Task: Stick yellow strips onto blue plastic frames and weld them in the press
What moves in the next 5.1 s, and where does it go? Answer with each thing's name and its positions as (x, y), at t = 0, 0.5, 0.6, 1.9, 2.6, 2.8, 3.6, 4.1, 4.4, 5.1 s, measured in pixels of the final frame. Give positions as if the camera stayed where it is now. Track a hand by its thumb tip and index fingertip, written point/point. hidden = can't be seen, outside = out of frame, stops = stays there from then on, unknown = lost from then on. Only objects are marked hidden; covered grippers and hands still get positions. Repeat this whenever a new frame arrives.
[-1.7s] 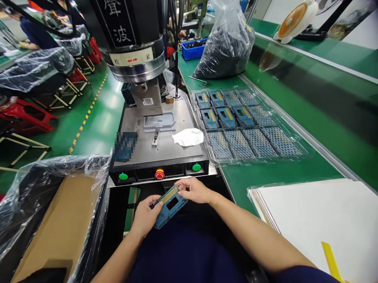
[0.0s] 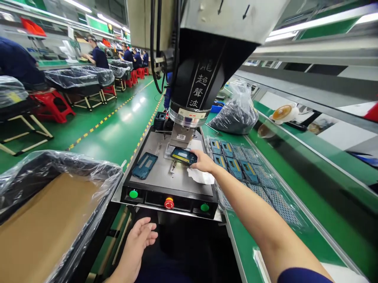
blue plastic frame: (184, 156) (178, 151) stops
yellow strip: (180, 158) (176, 153) stops
right hand: (192, 166)/(189, 151) (188, 155)/(181, 148) (187, 155)/(180, 148) (193, 191)/(192, 174) (202, 210)/(198, 185) (203, 210)/(198, 186) (188, 166)/(187, 161) (182, 162)/(183, 158) (180, 155)/(183, 155) (178, 154)/(180, 157)

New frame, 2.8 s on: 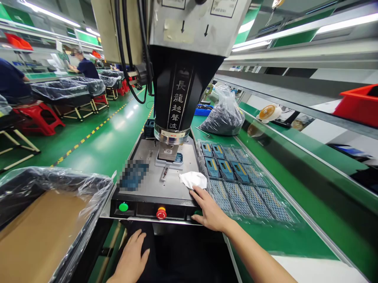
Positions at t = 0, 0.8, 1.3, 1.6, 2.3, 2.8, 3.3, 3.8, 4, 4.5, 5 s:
blue plastic frame: (171, 158) (171, 158) (171, 158) (168, 157) (168, 156) (160, 215) (159, 249) stops
yellow strip: (167, 159) (167, 159) (167, 159) (165, 159) (165, 158) (163, 191) (160, 242) (159, 240) (154, 244) (157, 243) (156, 241)
left hand: (145, 251)/(145, 236) (139, 268)/(143, 236) (139, 269)/(143, 236) (139, 269)/(143, 235) (139, 270)/(143, 236) (141, 241)/(139, 227) (153, 234)/(154, 238) (154, 235)/(147, 230) (161, 242)/(143, 223) (150, 232)/(145, 226) (147, 230)/(146, 227)
right hand: (195, 217)/(190, 192) (178, 172)/(178, 167) (173, 169)/(174, 164) (171, 162)/(174, 161) (169, 160)/(171, 163) (170, 215)/(171, 220) (166, 239)/(166, 236) (165, 239)/(161, 240) (164, 241)/(158, 241) (165, 238)/(159, 237) (165, 237)/(159, 236)

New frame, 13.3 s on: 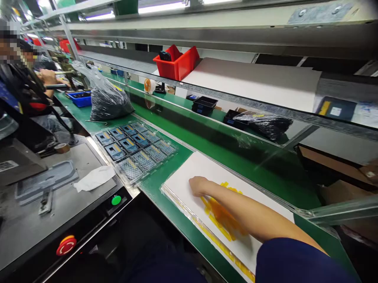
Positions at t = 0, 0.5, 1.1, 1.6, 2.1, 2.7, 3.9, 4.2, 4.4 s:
blue plastic frame: hidden outside outside outside outside (52, 267) (66, 256) (69, 255) (73, 254)
yellow strip: (204, 200) (158, 210) (95, 270) (80, 235) (83, 225) (78, 224) (72, 241) (73, 236) (73, 235)
right hand: (200, 195)/(195, 193) (152, 198)/(146, 200) (86, 257)/(90, 253) (87, 216)/(90, 215) (89, 212)/(93, 209) (90, 217)/(88, 219) (86, 228)/(79, 232) (87, 226)/(81, 230) (88, 225)/(79, 232)

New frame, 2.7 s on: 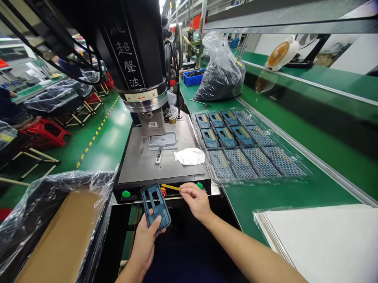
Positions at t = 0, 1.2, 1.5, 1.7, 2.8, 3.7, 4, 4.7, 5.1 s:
blue plastic frame: (155, 207) (163, 208) (164, 208) (166, 210) (172, 209) (164, 208) (165, 212) (166, 160) (160, 139)
yellow strip: (171, 187) (166, 197) (166, 194) (167, 194) (168, 203) (157, 203) (159, 214) (163, 164) (159, 141)
left hand: (160, 214)/(157, 208) (168, 218)/(164, 205) (169, 220)/(165, 206) (171, 222)/(168, 209) (178, 230)/(169, 204) (168, 222)/(163, 201) (157, 212)/(159, 202) (149, 214)/(154, 206) (140, 216)/(146, 212)
right hand: (182, 192)/(180, 192) (178, 199)/(174, 199) (179, 198)/(175, 198) (180, 199)/(175, 200) (169, 233)/(164, 234) (174, 208)/(170, 195) (171, 210)/(165, 199) (173, 172)/(169, 152) (167, 144)/(164, 136)

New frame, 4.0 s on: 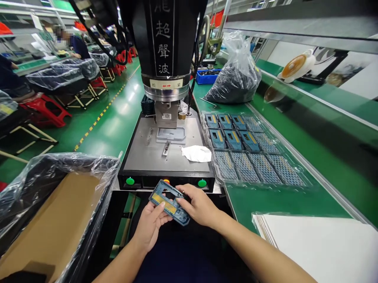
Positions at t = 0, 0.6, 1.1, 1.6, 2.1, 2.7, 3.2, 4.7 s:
blue plastic frame: (172, 202) (176, 153) (170, 132) stops
yellow strip: (165, 204) (172, 157) (168, 134) (166, 135) (165, 133) (167, 134) (167, 134) hidden
left hand: (163, 201)/(165, 193) (156, 202)/(159, 195) (146, 203)/(150, 200) (148, 202)/(150, 200) unknown
right hand: (179, 201)/(173, 190) (182, 165)/(180, 146) (176, 138)/(174, 129) (171, 135)/(172, 131) (166, 138)/(169, 138) (195, 178)/(183, 165) (201, 178)/(186, 165) (173, 143)/(176, 138)

